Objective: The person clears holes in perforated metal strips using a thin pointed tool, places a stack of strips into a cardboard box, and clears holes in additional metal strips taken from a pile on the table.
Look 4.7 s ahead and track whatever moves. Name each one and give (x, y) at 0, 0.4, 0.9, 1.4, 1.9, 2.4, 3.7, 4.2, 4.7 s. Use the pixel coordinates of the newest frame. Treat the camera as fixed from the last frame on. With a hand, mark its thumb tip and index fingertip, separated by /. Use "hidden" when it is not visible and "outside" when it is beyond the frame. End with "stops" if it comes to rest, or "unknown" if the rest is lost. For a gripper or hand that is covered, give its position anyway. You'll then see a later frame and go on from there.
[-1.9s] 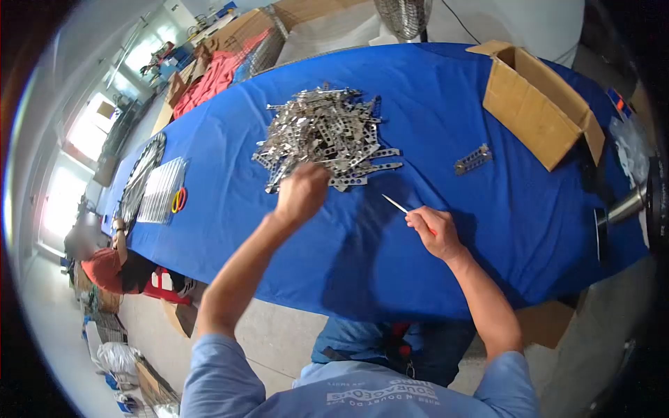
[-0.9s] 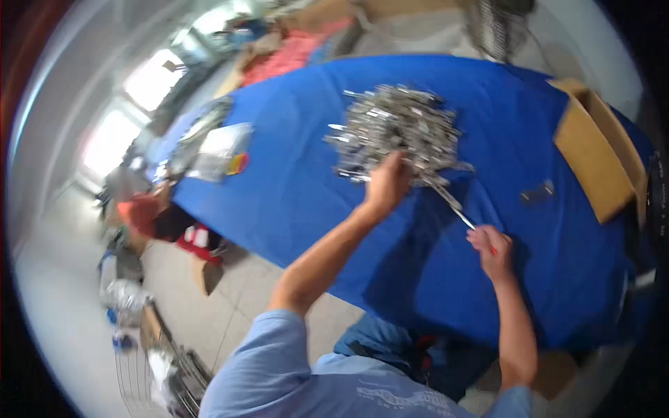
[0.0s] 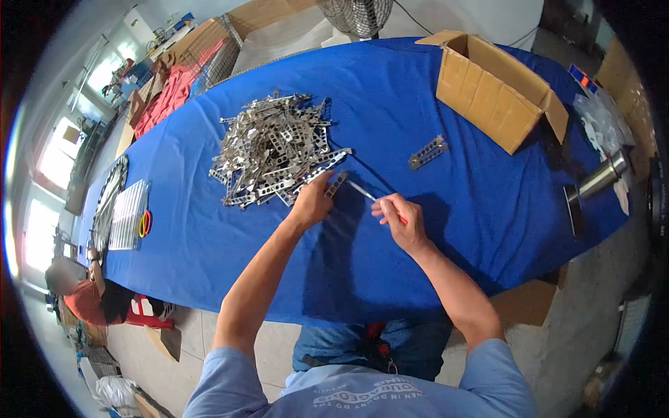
left hand: (327, 196)/(331, 174) (325, 206)/(334, 194) (314, 206)/(317, 197) (315, 208)/(323, 197) stops
right hand: (383, 200)/(379, 206) (374, 206)/(374, 212) (369, 208)/(370, 208) (369, 207)/(370, 210) (371, 207)/(369, 209) stops

